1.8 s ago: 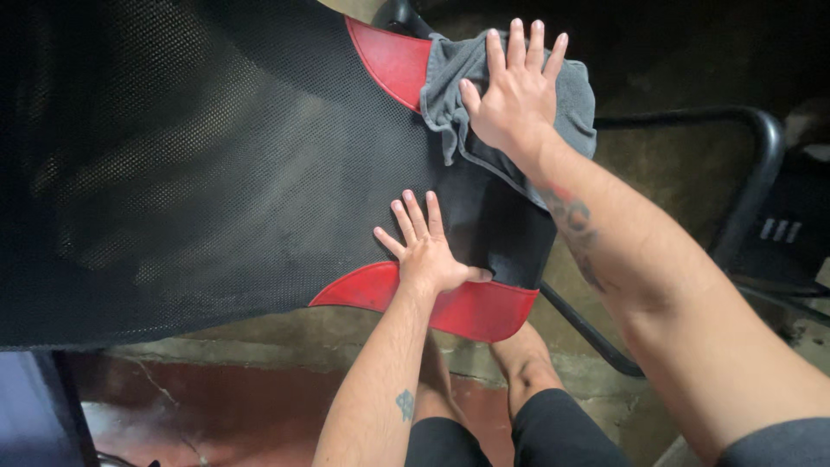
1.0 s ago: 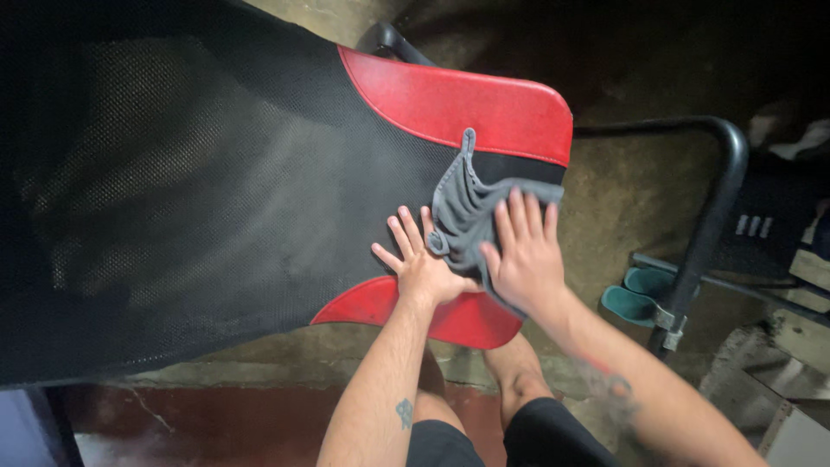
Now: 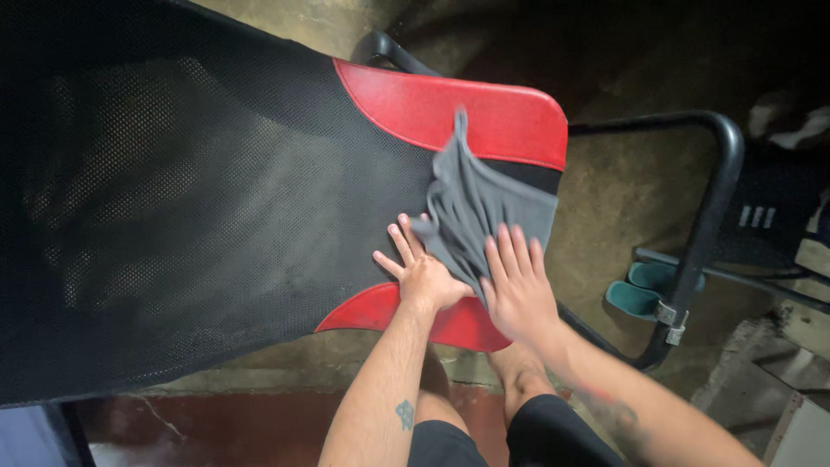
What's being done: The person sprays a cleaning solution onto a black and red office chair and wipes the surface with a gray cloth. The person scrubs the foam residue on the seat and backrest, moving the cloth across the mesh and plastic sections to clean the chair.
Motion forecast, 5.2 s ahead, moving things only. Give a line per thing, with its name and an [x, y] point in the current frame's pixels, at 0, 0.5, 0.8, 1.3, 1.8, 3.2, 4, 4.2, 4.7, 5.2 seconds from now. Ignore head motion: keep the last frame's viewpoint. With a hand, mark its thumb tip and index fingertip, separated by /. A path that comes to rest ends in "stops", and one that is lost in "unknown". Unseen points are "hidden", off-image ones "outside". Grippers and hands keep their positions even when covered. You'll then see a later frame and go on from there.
gray cloth: [482, 214] [494, 172] [491, 128] [480, 172] [492, 218] [471, 252] [394, 176] [405, 135] [430, 133] [351, 170]
left hand: [477, 289]/[414, 222] [487, 291]/[416, 212] [485, 294]/[415, 213] [481, 292]/[414, 213] [480, 290]/[414, 211] [536, 303]/[514, 256] [435, 175]/[392, 128] [465, 131]/[416, 88] [472, 154]/[455, 94] [386, 200]/[350, 152]
right hand: [481, 281]/[493, 239] [467, 179]/[497, 125] [449, 120]/[476, 66] [479, 244]/[490, 200] [488, 240]/[510, 196] [560, 238]/[563, 216] [501, 172]/[513, 139] [502, 169]/[514, 131] [494, 160]/[525, 115] [497, 160]/[522, 117]

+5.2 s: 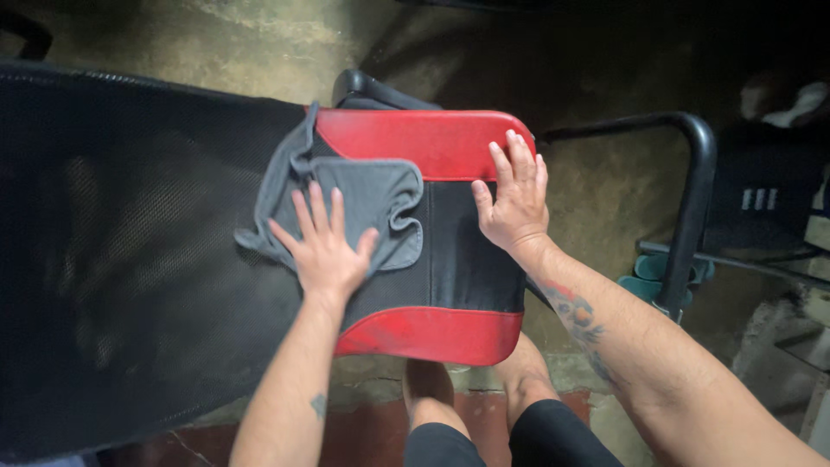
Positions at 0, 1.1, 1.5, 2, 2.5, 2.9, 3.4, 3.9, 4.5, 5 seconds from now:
gray cloth: [337, 208] [405, 323] [198, 332] [244, 322] [414, 303] [352, 323] [77, 374] outside outside [95, 127]
left hand: [374, 232]/[334, 191] [435, 356]/[409, 306] [251, 338]/[193, 308] [331, 318]/[276, 290] [481, 348]/[447, 297] [384, 348]/[348, 314] [151, 369]/[28, 361] [46, 278]/outside [50, 162]/outside [220, 128]/[129, 44]

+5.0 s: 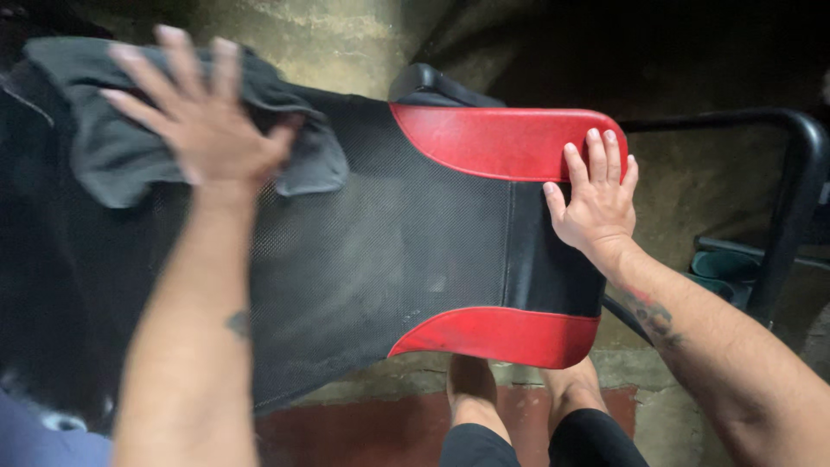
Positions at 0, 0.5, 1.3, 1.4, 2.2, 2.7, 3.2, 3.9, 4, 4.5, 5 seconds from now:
gray cloth: [188, 119] [448, 135] [509, 120] [525, 116] [541, 117] [494, 138] [479, 197] [429, 309] [423, 307] [354, 315] [308, 307]
left hand: [300, 119]/[219, 35] [511, 136]/[476, 84] [586, 124]/[559, 106] [600, 132]/[583, 107] [602, 151]/[613, 123] [515, 165]/[501, 108] [524, 235]/[495, 192] [454, 347]/[417, 313] [450, 341]/[410, 316] [394, 319]/[340, 306] [377, 295]/[326, 286]
right hand: [546, 189]/[571, 145] [547, 185]/[572, 137] [555, 184]/[588, 135] [554, 184]/[590, 134] [556, 180]/[605, 129] [555, 179]/[602, 127] [559, 176]/[597, 126] [536, 168]/[560, 123] [535, 168]/[559, 124] [537, 164]/[559, 125] [532, 169]/[561, 124]

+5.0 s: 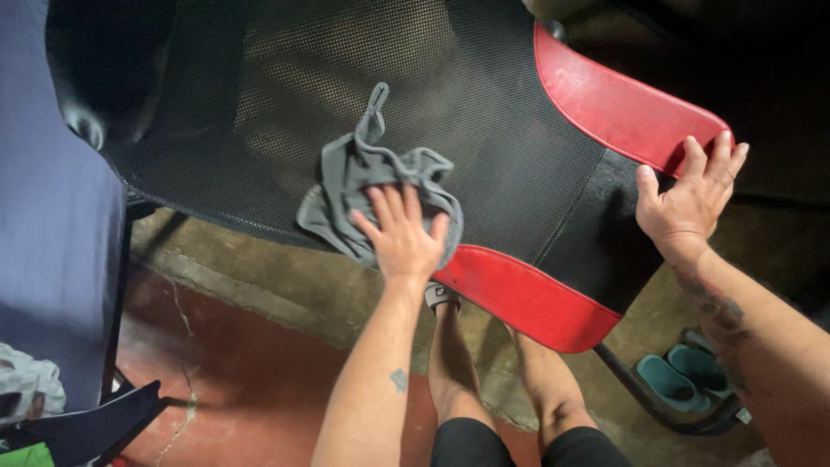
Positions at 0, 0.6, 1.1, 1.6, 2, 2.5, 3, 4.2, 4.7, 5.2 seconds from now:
gray cloth: [379, 192] [401, 197] [389, 198] [202, 124] [315, 167] [338, 177] stops
left hand: [444, 215]/[404, 182] [435, 225]/[416, 189] [420, 223]/[398, 191] [276, 145]/[187, 96] [401, 225]/[389, 188] [457, 242]/[458, 233] [449, 246]/[443, 246] [446, 262]/[449, 266] [448, 264]/[454, 268] [446, 265]/[457, 270]

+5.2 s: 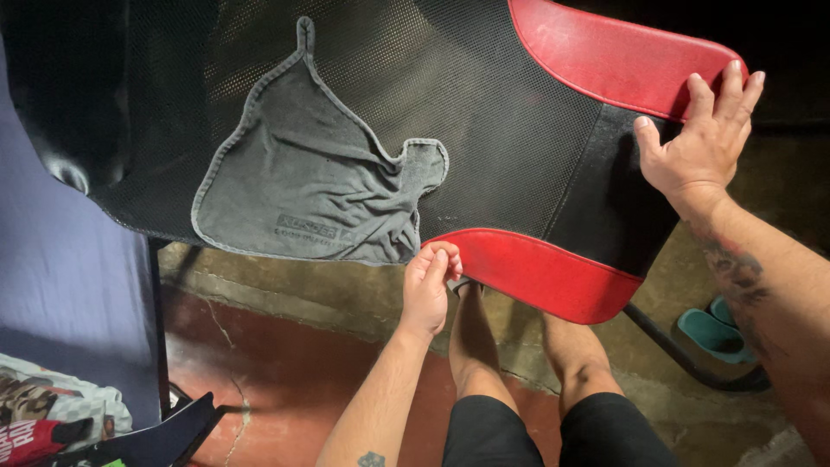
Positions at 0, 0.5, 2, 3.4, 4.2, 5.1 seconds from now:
gray cloth: [318, 175] [318, 175] [337, 168] [353, 167] [352, 170] [367, 180]
left hand: [444, 251]/[456, 255] [419, 267]/[430, 256] [454, 220]/[448, 208] [445, 211]/[441, 213] [447, 226]/[438, 206] [449, 229]/[453, 215]

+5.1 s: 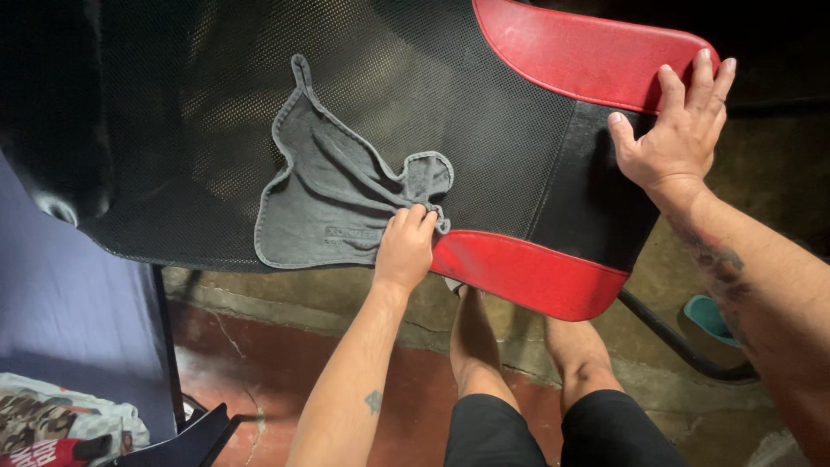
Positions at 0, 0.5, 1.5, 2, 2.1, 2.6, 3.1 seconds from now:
left hand: [431, 230]/[434, 216] [408, 208]/[403, 206] [439, 221]/[436, 216] [368, 272]/[364, 261] [383, 260]/[381, 250] [423, 239]/[423, 231] [428, 244]/[415, 231]

